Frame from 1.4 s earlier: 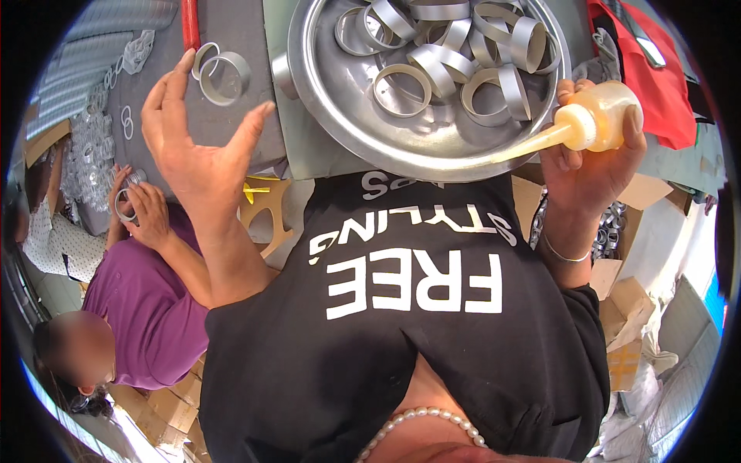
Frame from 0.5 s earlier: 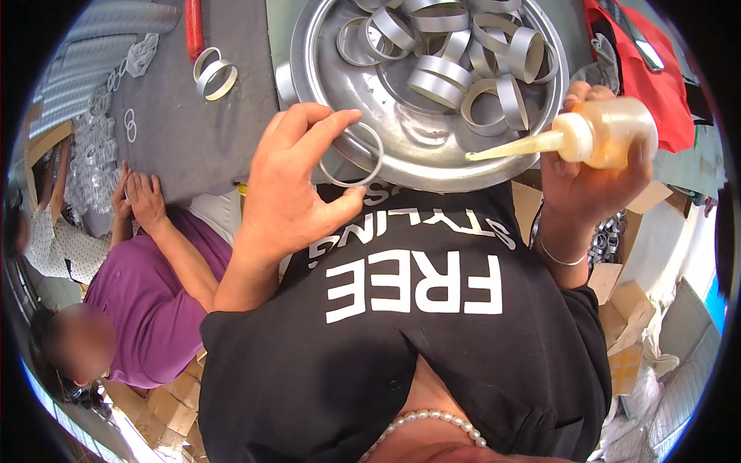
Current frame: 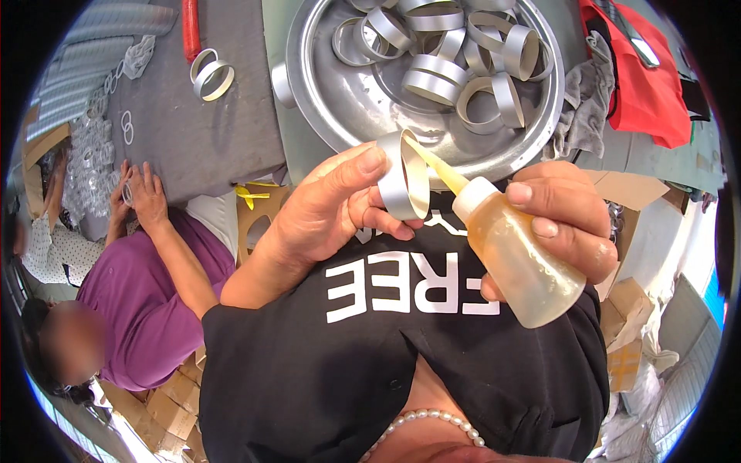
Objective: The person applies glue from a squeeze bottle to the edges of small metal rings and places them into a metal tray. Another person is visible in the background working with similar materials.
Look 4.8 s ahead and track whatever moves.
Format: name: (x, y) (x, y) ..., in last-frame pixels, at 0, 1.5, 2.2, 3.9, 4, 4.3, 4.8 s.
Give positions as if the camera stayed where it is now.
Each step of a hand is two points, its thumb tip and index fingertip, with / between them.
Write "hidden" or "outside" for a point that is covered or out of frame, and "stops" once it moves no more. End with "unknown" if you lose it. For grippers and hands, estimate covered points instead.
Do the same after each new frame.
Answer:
glue squeeze bottle: (518, 255) (602, 114) (601, 119) (620, 136) (622, 137) (624, 135) (628, 143)
silver ring: (403, 176) (194, 173) (194, 173) (194, 173) (194, 173) (194, 173) hidden
bunch of silver rings: hidden hidden outside outside outside (413, 54) (431, 81)
left hand: (368, 152)/(413, 158) (437, 119)/(383, 90) (452, 91)/(413, 78) (433, 14)/outside (432, 13)/outside (396, 43)/(415, 7) (394, 120)/(390, 55)
right hand: (475, 287)/(549, 230) (645, 117)/(581, 78) (645, 127)/(590, 82) (658, 152)/(617, 107) (658, 153)/(618, 108) (657, 151)/(619, 105) (662, 161)/(622, 111)

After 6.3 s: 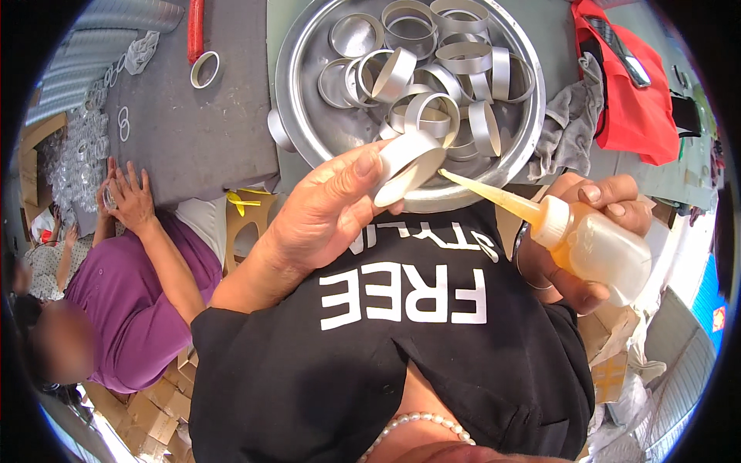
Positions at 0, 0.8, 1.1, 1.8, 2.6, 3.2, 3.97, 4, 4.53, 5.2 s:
glue squeeze bottle: (593, 247) (617, 217) (636, 213) (640, 210) (539, 270) (560, 260) (616, 154) (626, 161) (651, 228) (646, 198)
silver ring: (409, 169) (451, 180) (443, 177) (396, 151) stops
silver ring: hidden hidden hidden (381, 108) (425, 180) (435, 193) (464, 175) (478, 178) (548, 195) (556, 136)
left hand: (371, 158)/(413, 138) (409, 178)/(416, 150) (427, 199)/(432, 165) (397, 147)/(366, 77) (399, 173)/(437, 155) (423, 241)/(430, 142) (449, 214)/(460, 130) (454, 217)/(466, 130) (510, 200)/(537, 172) (386, 25)/(529, 124)
right hand: (593, 329)/(618, 210) (635, 288)/(636, 174) (663, 273)/(646, 174) (668, 260)/(645, 171) (496, 316)/(570, 251) (528, 312)/(581, 223) (645, 163)/(613, 129) (655, 174)/(628, 138) (667, 246)/(654, 208) (667, 215)/(658, 185)

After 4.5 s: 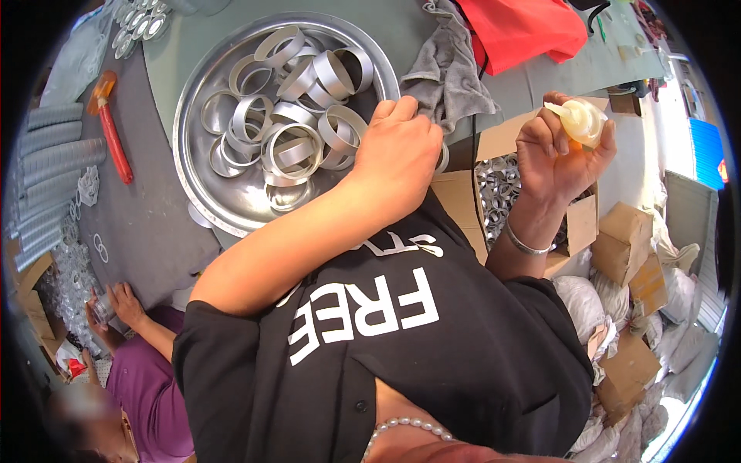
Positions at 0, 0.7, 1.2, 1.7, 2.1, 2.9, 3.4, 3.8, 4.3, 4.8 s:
glue squeeze bottle: (582, 123) (551, 94) (532, 85) (517, 94) (404, 247) (429, 209) (425, 113) (459, 82) (464, 81) (435, 196)
silver ring: (439, 156) (313, 137) (174, 190) (119, 223) stops
silver ring: hidden hidden (307, 148) (293, 142) (311, 191) (332, 196) (347, 205) (151, 200) (135, 210) (135, 210)
silver ring: hidden hidden hidden hidden hidden hidden hidden (227, 157) (242, 172) (264, 195)
left hand: (422, 179)/(434, 138) (186, 128)/(336, 115) (168, 183)/(128, 180) (305, 174)/(273, 118) (242, 182)/(315, 174) (318, 239)/(277, 179) (319, 226)/(302, 210) (165, 206)/(131, 201) (265, 158)/(234, 119) (223, 201)/(277, 169)
right hand: (613, 130)/(573, 100) (589, 96)/(554, 71) (571, 79)/(529, 61) (563, 95)/(492, 58) (391, 298)/(416, 212) (416, 268)/(430, 144) (453, 74)/(390, 79) (493, 60)/(434, 61) (502, 63)/(434, 63) (444, 262)/(454, 120)

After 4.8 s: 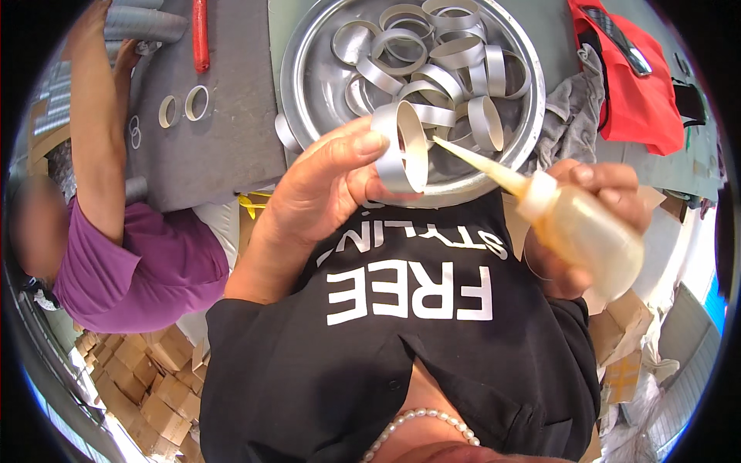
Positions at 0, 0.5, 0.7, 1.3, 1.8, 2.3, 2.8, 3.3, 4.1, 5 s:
glue squeeze bottle: (581, 234) (524, 254) (546, 246) (570, 162) (597, 140) (606, 146) (610, 152) (651, 188) (645, 167) (666, 172)
silver ring: (401, 147) (414, 163) (426, 167) (446, 189) (244, 121) (213, 130) stops
gray cloth rag: (572, 113) (572, 113) (572, 113) (572, 113) (572, 113) (572, 113) (572, 113) (572, 113) (585, 98) (573, 141)
left hand: (370, 133)/(415, 126) (413, 186)/(420, 123) (421, 218)/(421, 114) (415, 200)/(450, 180) (269, 137)/(223, 105) (295, 121)/(286, 113) (396, 92)/(368, 46) (544, 205)/(552, 181) (572, 142)/(576, 138) (570, 183)/(574, 172)
right hand: (564, 288)/(617, 187) (480, 277)/(553, 229) (508, 279)/(573, 207) (592, 167)/(563, 117) (624, 137)/(585, 121) (636, 142)/(594, 124) (640, 154)/(598, 128) (675, 204)/(663, 182) (665, 175)/(646, 147) (687, 188)/(672, 160)

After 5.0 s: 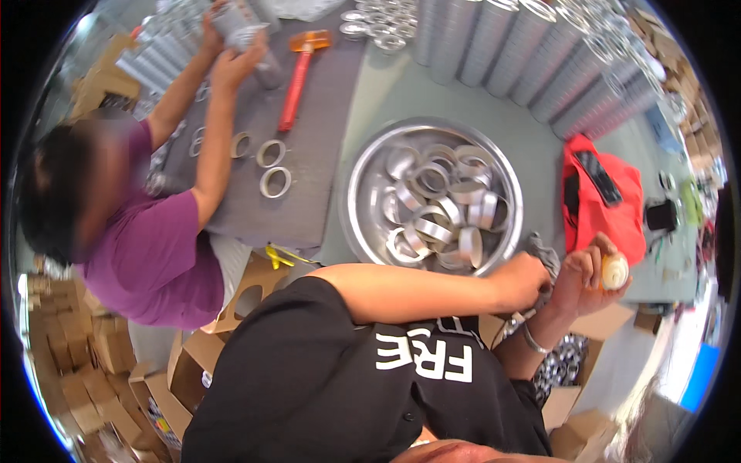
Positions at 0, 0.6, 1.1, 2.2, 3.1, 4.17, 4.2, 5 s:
glue squeeze bottle: (613, 272) (614, 276) (616, 287) (569, 292) (569, 208) (578, 189) (579, 190) (583, 192)
silver ring: hidden hidden (520, 221) (421, 247) (402, 166) (407, 162) (409, 162) (407, 156)
gray cloth rag: (541, 260) (520, 252) stops
left hand: (536, 294)/(541, 286) (513, 167)/(550, 194) (499, 211)/(514, 198) (412, 261)/(436, 218) (416, 190)/(389, 135) (425, 180)/(401, 126) (425, 180)/(402, 127) (423, 175)/(395, 124)
right hand: (632, 279)/(618, 261) (634, 287)/(621, 270) (635, 297)/(626, 274) (588, 314)/(580, 257) (587, 204)/(568, 193) (602, 186)/(580, 174) (603, 186)/(580, 173) (600, 195)/(579, 183)

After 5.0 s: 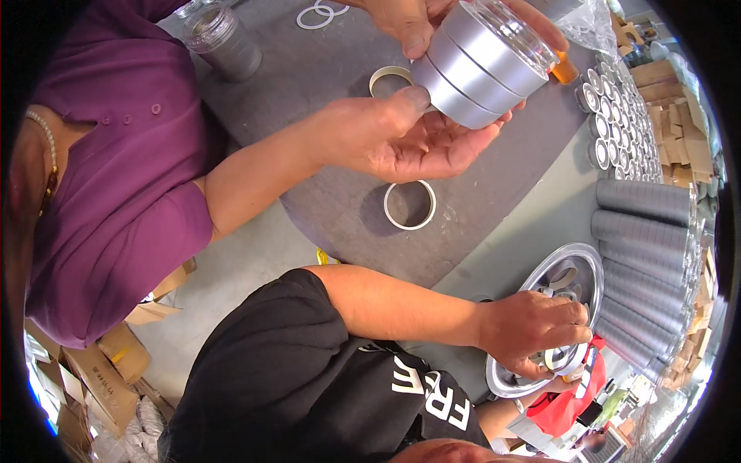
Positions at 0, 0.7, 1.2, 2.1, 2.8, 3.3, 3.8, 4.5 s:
glue squeeze bottle: (572, 373) hidden hidden (547, 448) outside outside (522, 450) (540, 418)
silver ring: (560, 353) (561, 352) (561, 353) (487, 395) (479, 411) (487, 422) (481, 439) (492, 297)
left hand: (550, 367)/(586, 335) (554, 371)/(585, 333) (545, 370)/(584, 332) (504, 373)/(490, 384) (497, 390)/(485, 400) (467, 447)/(505, 394) (463, 435)/(495, 439) (476, 317)/(512, 290)
right hand: (578, 387)/(576, 364) (563, 380)/(558, 358) (564, 379)/(559, 357) outside/(567, 441) outside outside outside/(536, 434) (554, 426)/(547, 404)

